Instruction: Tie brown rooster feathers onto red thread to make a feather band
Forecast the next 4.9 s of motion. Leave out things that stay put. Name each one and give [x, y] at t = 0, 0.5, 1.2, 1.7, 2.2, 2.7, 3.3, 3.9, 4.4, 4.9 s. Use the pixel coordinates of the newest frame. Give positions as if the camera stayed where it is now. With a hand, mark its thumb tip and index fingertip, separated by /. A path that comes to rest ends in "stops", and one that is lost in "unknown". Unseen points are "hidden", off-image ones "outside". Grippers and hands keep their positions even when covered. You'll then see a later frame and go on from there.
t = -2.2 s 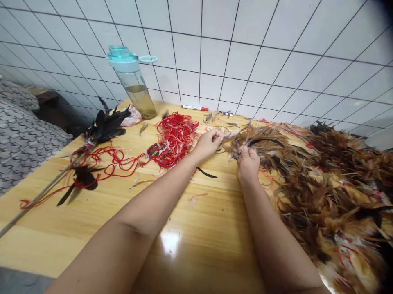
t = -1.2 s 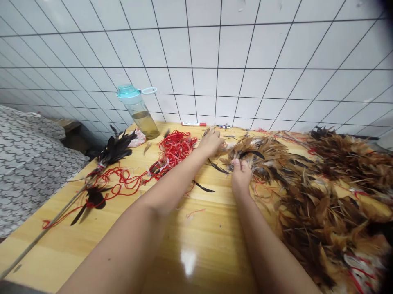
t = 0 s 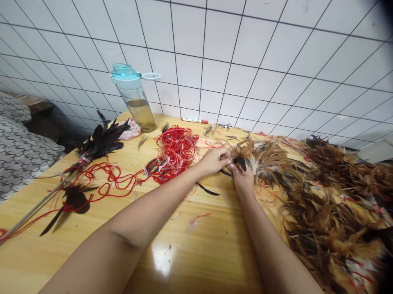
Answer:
left hand: [230, 162]/[229, 162] [212, 148]/[216, 147] [217, 146]/[219, 146] [233, 158]/[227, 157] [232, 160]/[230, 157] [220, 157]/[221, 156] [213, 154]/[218, 153] [222, 158]/[218, 156] [216, 152]/[220, 152] [226, 157]/[225, 155]

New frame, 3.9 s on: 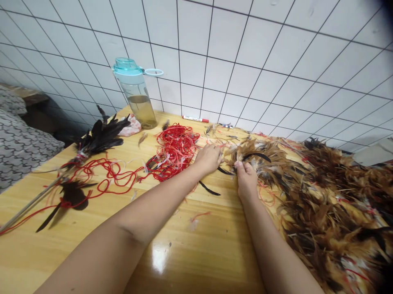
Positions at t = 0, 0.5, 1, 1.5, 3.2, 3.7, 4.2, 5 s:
left hand: [222, 157]/[218, 155] [216, 151]/[220, 151] [227, 156]/[225, 155] [233, 160]/[230, 158] [213, 152]/[216, 154] [216, 154]/[218, 157] [218, 145]/[211, 147] [209, 162]/[210, 163]

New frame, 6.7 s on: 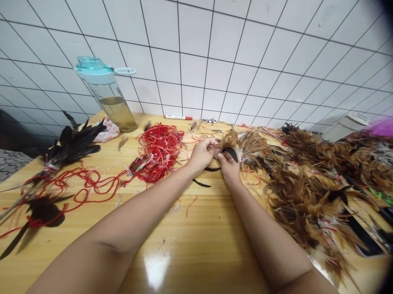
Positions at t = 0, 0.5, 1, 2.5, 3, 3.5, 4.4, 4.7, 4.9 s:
small bunch of brown feathers with a black plume: [227, 145] [229, 144] [225, 144] [216, 149] [216, 147] [217, 146] [218, 146] [221, 145] [224, 146]
left hand: [220, 149]/[218, 147] [222, 150]/[217, 149] [222, 156]/[215, 156] [221, 156]/[211, 159] [220, 156]/[210, 160] [218, 152]/[210, 157] [226, 154]/[217, 156] [225, 152]/[219, 156] [227, 156]/[220, 155]
right hand: [217, 154]/[218, 155] [218, 153]/[219, 159] [216, 156]/[218, 160] [213, 159]/[211, 162] [212, 159]/[211, 163] [215, 157]/[213, 157] [218, 157]/[216, 162] [219, 156]/[218, 161] [219, 155]/[219, 159]

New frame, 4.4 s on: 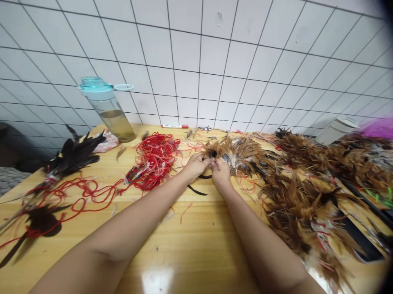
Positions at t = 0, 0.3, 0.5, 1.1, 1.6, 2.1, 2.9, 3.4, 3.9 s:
small bunch of brown feathers with a black plume: [212, 152] [215, 151] [217, 152] [206, 149] [219, 155] [220, 156] [208, 150] [211, 151] [215, 150]
left hand: [218, 160]/[211, 162] [218, 158]/[213, 162] [220, 162]/[214, 161] [212, 151]/[208, 155] [228, 166]/[222, 167] [229, 167]/[222, 171] unknown
right hand: [212, 163]/[210, 168] [214, 162]/[213, 166] [213, 161]/[213, 165] [221, 152]/[216, 154] [236, 151]/[223, 154] [235, 150]/[220, 154] [207, 162]/[209, 162] [208, 163]/[209, 168] [211, 159]/[213, 165]

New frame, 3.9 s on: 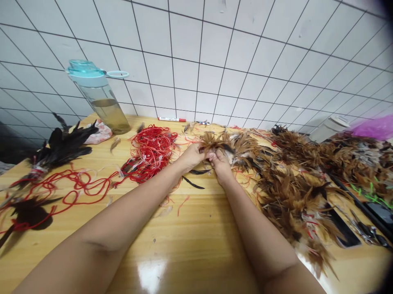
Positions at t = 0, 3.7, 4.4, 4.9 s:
small bunch of brown feathers with a black plume: [214, 145] [205, 150] [216, 145] [212, 143]
short piece of red thread: hidden [276, 117] [190, 147] [184, 152]
left hand: [217, 157]/[212, 152] [269, 108]/[271, 109] [182, 151]/[182, 153] [177, 149]/[178, 150]
right hand: [209, 153]/[211, 159] [203, 159]/[199, 160] [214, 149]/[219, 154] [209, 150]/[212, 157]

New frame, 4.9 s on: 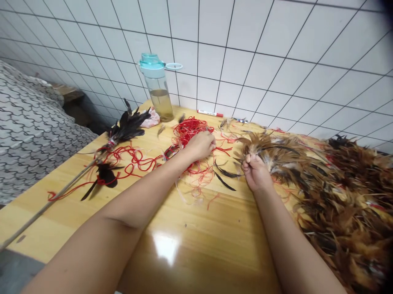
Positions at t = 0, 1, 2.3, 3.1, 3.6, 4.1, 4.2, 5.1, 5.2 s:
short piece of red thread: [220, 149] [225, 154] [219, 153] [214, 142] [212, 137] [213, 136] [213, 138] [228, 140] [228, 140]
left hand: [213, 145]/[214, 146] [225, 151]/[227, 149] [211, 150]/[215, 151] [211, 139]/[211, 139] [209, 132]/[209, 132] [213, 125]/[215, 122] [214, 123]/[215, 120] [221, 138]/[224, 135] [221, 140]/[225, 138]
right hand: [249, 153]/[250, 160] [245, 154]/[243, 164] [244, 154]/[245, 162] stops

